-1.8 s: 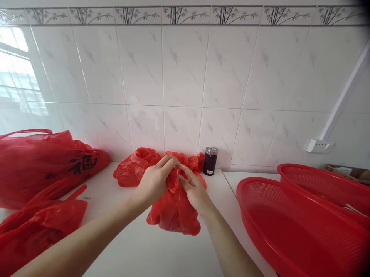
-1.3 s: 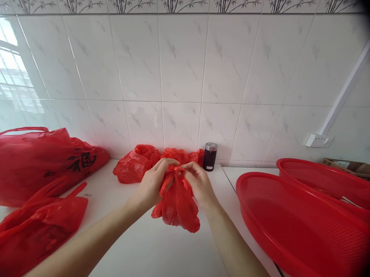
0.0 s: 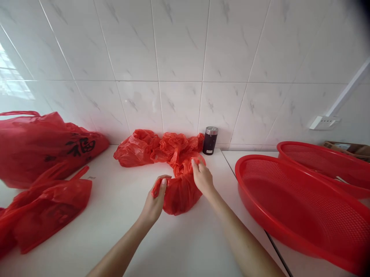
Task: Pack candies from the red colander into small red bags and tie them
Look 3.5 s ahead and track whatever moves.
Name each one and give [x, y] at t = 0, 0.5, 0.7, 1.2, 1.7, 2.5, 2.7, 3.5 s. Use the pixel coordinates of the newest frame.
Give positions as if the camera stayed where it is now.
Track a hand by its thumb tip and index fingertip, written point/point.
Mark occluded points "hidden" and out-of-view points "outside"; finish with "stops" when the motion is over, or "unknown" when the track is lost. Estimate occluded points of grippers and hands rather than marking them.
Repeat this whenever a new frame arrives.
small red bag of candies: [181, 194] [187, 198] [185, 200] [185, 198] [186, 199] [187, 202] [181, 208] [16, 243]
left hand: [164, 180]/[171, 179] [172, 179]/[175, 188] [173, 182]/[176, 190] [168, 182]/[169, 192] [167, 191]/[171, 189] [155, 189]/[159, 189] [178, 193]/[180, 186] [60, 198]/[62, 188]
right hand: [195, 160]/[192, 164] [199, 173]/[195, 172] [195, 175]/[191, 177] [202, 175]/[199, 173] [205, 177]/[203, 180] [208, 175]/[206, 177] [203, 179]/[200, 180] [192, 182]/[196, 181]

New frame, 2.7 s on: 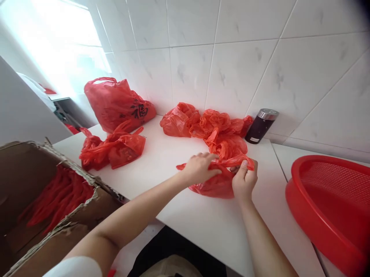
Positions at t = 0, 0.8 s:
small red bag of candies: [215, 180] [112, 159]
left hand: [215, 167]/[217, 161] [131, 141]/[131, 136]
right hand: [247, 162]/[242, 162] [232, 162]/[235, 162]

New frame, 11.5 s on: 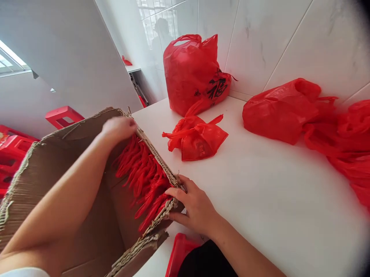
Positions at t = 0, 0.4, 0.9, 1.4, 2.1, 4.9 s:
tied small red bag: [184, 131] [181, 132] [99, 139] [98, 170] [100, 159] hidden
tied small red bag: [202, 142] [202, 142] [202, 142] [202, 142] [201, 142] [108, 167]
left hand: [140, 124]/[138, 127] [185, 126]/[180, 122] [100, 131]/[101, 134] [95, 160]/[92, 159] [201, 130]/[195, 122] [124, 170]/[122, 168]
right hand: [166, 219]/[165, 193] [168, 219]/[166, 195] [171, 213]/[166, 194] [171, 211]/[165, 193] [170, 213]/[166, 194] [176, 207]/[166, 191]

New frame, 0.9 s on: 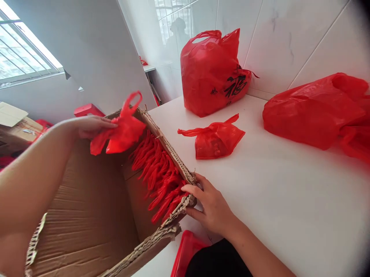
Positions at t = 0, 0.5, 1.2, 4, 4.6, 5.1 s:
tied small red bag: [120, 133] [117, 162] [123, 151] hidden hidden hidden
tied small red bag: [217, 141] [217, 141] [216, 141] [125, 159] hidden hidden
left hand: [122, 126]/[122, 128] [115, 152]/[112, 151] [218, 128]/[211, 120] [138, 164]/[137, 162] unknown
right hand: [185, 208]/[181, 189] [185, 205]/[180, 188] [185, 208]/[181, 188] [190, 202]/[181, 186] [176, 208]/[177, 180] outside/[355, 235]

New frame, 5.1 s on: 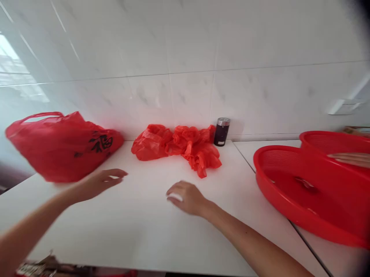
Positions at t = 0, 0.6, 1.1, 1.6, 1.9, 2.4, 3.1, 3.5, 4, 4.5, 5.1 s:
thin red plastic bag: [203, 158] [210, 161] [211, 169] [221, 180] [219, 183] [215, 191] [192, 191] [207, 229] [227, 239] [247, 249] [221, 210]
handful of wrapped candies: [306, 189] [306, 189] [306, 189] [306, 189] [306, 189] [306, 189] [306, 189] [288, 185] [272, 183] [262, 179] [265, 165]
left hand: [124, 178]/[124, 175] [192, 167]/[191, 157] [188, 166]/[187, 156] [206, 184]/[215, 182] [186, 192]/[199, 176] [185, 195]/[193, 194] [155, 187]/[163, 164] [167, 207]/[172, 186] unknown
right hand: [170, 197]/[167, 195] [234, 154]/[229, 153] [279, 140]/[277, 136] [254, 164]/[257, 155] [287, 160]/[287, 153] [271, 162]/[268, 160] [232, 217]/[211, 199] [275, 210]/[262, 188] [264, 170]/[261, 162] [265, 198]/[251, 168] [264, 171]/[262, 166]

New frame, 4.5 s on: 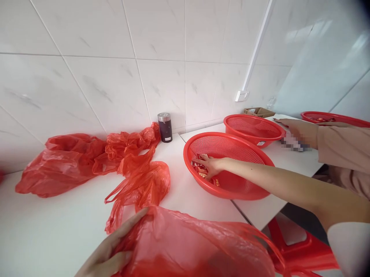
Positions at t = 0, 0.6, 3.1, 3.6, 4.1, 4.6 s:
thin red plastic bag: [194, 248] [169, 218] [144, 236] [147, 254] [110, 243] [95, 241]
handful of wrapped candies: [202, 168] [201, 154] [131, 245] [131, 245] hidden hidden
left hand: [140, 247]/[151, 213] [131, 196]/[131, 174] [99, 245]/[94, 238] unknown
right hand: [206, 183]/[194, 159] [203, 159]/[201, 155] [165, 205]/[155, 202] [198, 207]/[191, 211] [171, 161]/[164, 157] [173, 168]/[167, 169]

